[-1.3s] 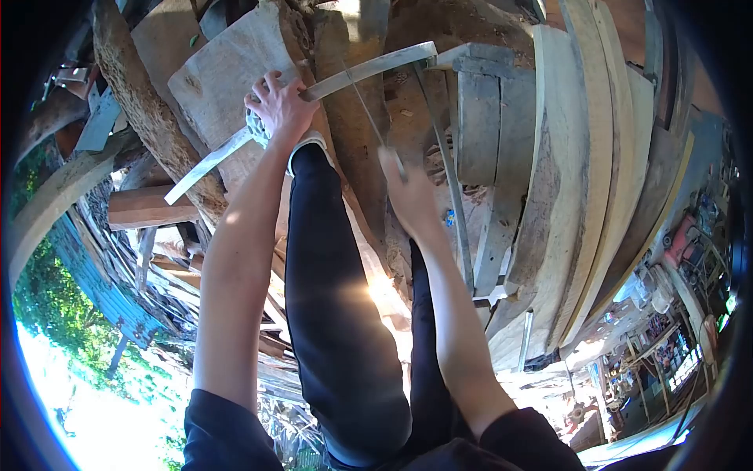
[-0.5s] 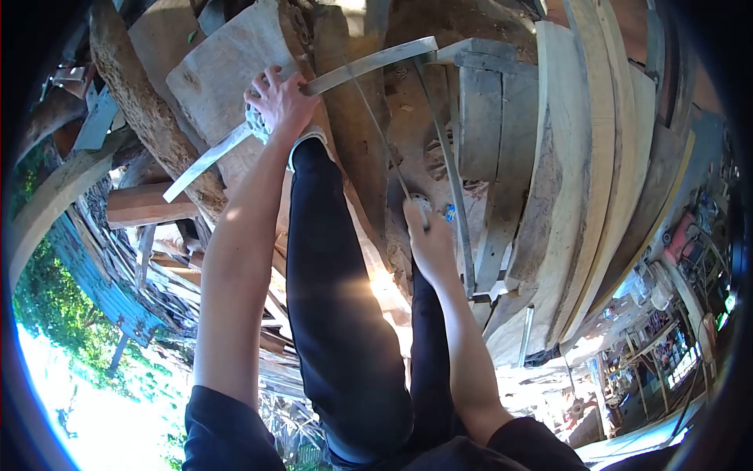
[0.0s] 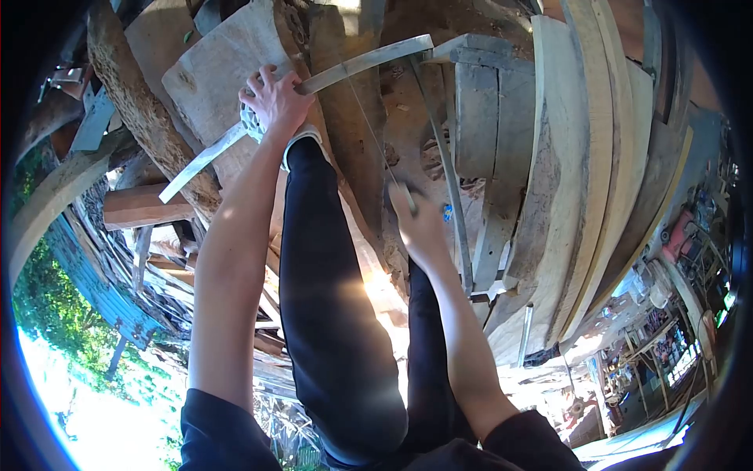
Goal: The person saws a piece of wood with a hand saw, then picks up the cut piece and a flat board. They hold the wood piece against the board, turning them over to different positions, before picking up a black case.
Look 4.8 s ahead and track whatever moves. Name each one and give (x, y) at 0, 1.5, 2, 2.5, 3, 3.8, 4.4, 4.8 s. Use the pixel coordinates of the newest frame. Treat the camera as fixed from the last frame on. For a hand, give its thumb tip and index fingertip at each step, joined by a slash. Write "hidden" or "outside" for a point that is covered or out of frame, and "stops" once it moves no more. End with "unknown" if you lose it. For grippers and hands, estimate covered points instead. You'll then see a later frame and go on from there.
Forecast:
hand saw: (373, 130) (364, 111) (377, 138) (385, 160) (384, 157) (383, 153) (360, 103) (360, 101)
short wood piece: (388, 52) (389, 53) (388, 54) (387, 53) (386, 53) (386, 52) (386, 52) (365, 61)
right hand: (392, 189)/(402, 211) (378, 155)/(387, 180) (402, 204)/(405, 224) (408, 217)/(411, 231) (407, 230)/(412, 249) (409, 230)/(416, 245) (384, 166)/(394, 187) (381, 153)/(390, 178)

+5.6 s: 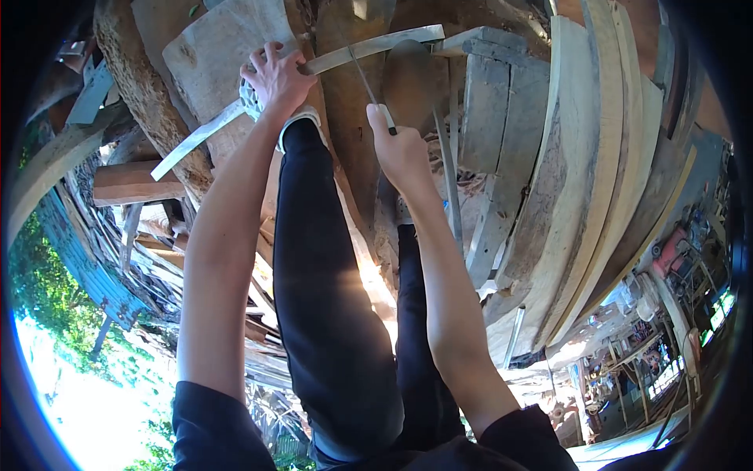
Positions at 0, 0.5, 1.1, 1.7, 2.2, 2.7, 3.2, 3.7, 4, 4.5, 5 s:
hand saw: (360, 73) (375, 110) (367, 92) (386, 144) (380, 122) (369, 99) (355, 63) (356, 61) (365, 85) (361, 71) (356, 59)
short wood piece: (397, 39) (365, 48) (372, 45) (376, 44) (385, 42) (366, 48) (394, 41) (395, 42) (393, 41) (387, 54) (381, 67)
right hand: (373, 113)/(384, 152) (396, 177)/(405, 206) (386, 151)/(396, 184) (402, 215)/(406, 228) (395, 189)/(402, 207) (386, 164)/(389, 179) (373, 116)/(379, 134) (368, 112)/(371, 123) (384, 153)/(383, 166) (381, 142)/(383, 162) (379, 117)/(380, 143)

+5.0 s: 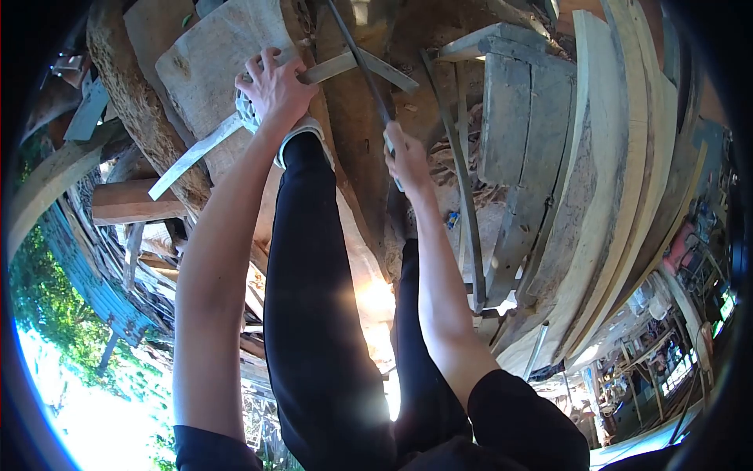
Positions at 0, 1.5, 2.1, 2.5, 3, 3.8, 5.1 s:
hand saw: (360, 65) (462, 75) (652, 186) (628, 199) (640, 210) stops
short wood piece: (388, 72) outside (129, 168) outside outside (623, 447) outside
left hand: (308, 89)/(301, 70) outside (83, 148)/(142, 92) unknown
right hand: (388, 126)/(391, 155) (455, 241)/(441, 223) (578, 309)/(590, 314) (570, 293)/(584, 302) (639, 417)/(650, 387) (615, 433)/(613, 430) (492, 469)/(492, 463)

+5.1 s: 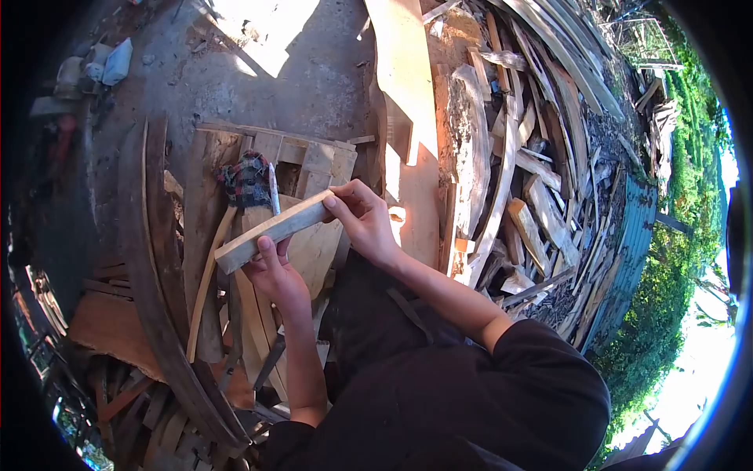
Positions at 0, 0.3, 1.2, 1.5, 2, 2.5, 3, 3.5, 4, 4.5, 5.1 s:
short wood piece: (277, 228) (335, 185) outside outside hidden hidden hidden hidden hidden hidden hidden
left hand: (257, 242)/(243, 234) (327, 189)/(310, 184) outside outside unknown
right hand: (329, 199)/(328, 196) (390, 161)/(383, 157) outside outside unknown

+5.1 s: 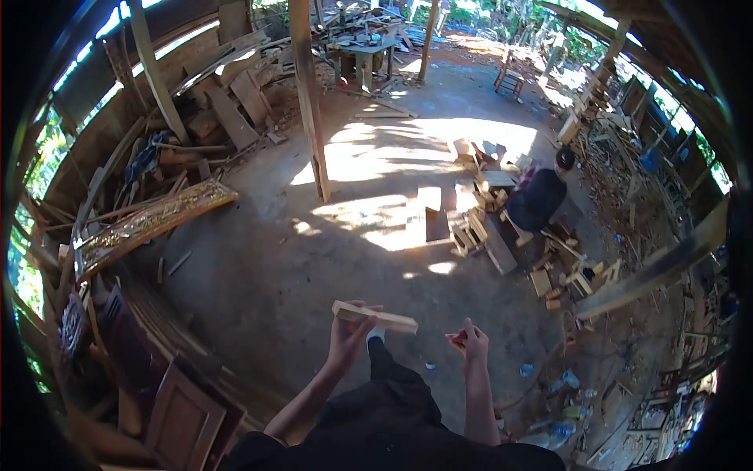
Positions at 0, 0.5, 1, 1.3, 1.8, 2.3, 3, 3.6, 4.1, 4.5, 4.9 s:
short wood piece: (375, 318) (337, 163) (345, 83) (333, 63) (345, 45) (352, 44) (370, 35) (363, 30) (356, 20) stops
flat yellowish wooden board: hidden hidden hidden (344, 44) (344, 44) (344, 44) (346, 53) (345, 41) (348, 27) stops
left hand: (374, 318)/(364, 303) (330, 149)/(336, 156) (341, 75)/(347, 80) (332, 58)/(328, 62) (345, 42)/(343, 44) (344, 36)/(343, 37) (344, 50)/(339, 49) (344, 39)/(343, 38) (343, 24)/(344, 26) (347, 27)/(349, 29) (348, 27)/(351, 29)
right hand: (465, 321)/(457, 328) (366, 119)/(364, 124) (394, 88)/(394, 93) (357, 58)/(357, 63) (345, 47)/(346, 49) (351, 42)/(351, 46) (372, 34)/(369, 36) (365, 29)/(363, 31) (358, 19)/(356, 20) stops

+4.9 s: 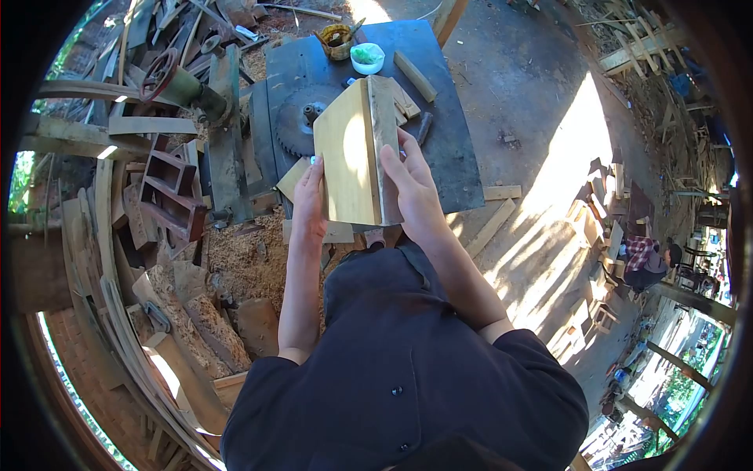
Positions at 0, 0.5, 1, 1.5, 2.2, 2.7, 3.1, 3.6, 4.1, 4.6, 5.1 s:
short wood piece: (385, 150) (404, 151) (395, 161) (391, 158) (388, 159) (388, 161) (383, 167) (386, 168) (387, 165) (389, 166) (395, 167)
left hand: (316, 158)/(335, 155) (323, 153)/(344, 157) (331, 161)/(352, 160) (331, 158)/(351, 159) (330, 158)/(349, 160) (329, 156)/(350, 156) (327, 157)/(349, 158) (324, 159)/(343, 162) (318, 158)/(333, 161) (316, 154)/(328, 160) (323, 144)/(326, 154)
right hand: (391, 146)/(384, 126) (415, 144)/(381, 137) (403, 147)/(396, 131) (397, 141)/(394, 128) (393, 142)/(390, 130) (394, 145)/(393, 131) (387, 155)/(388, 133) (385, 155)/(388, 133) (389, 154)/(391, 136) (389, 150)/(392, 145) (376, 162)/(398, 152)

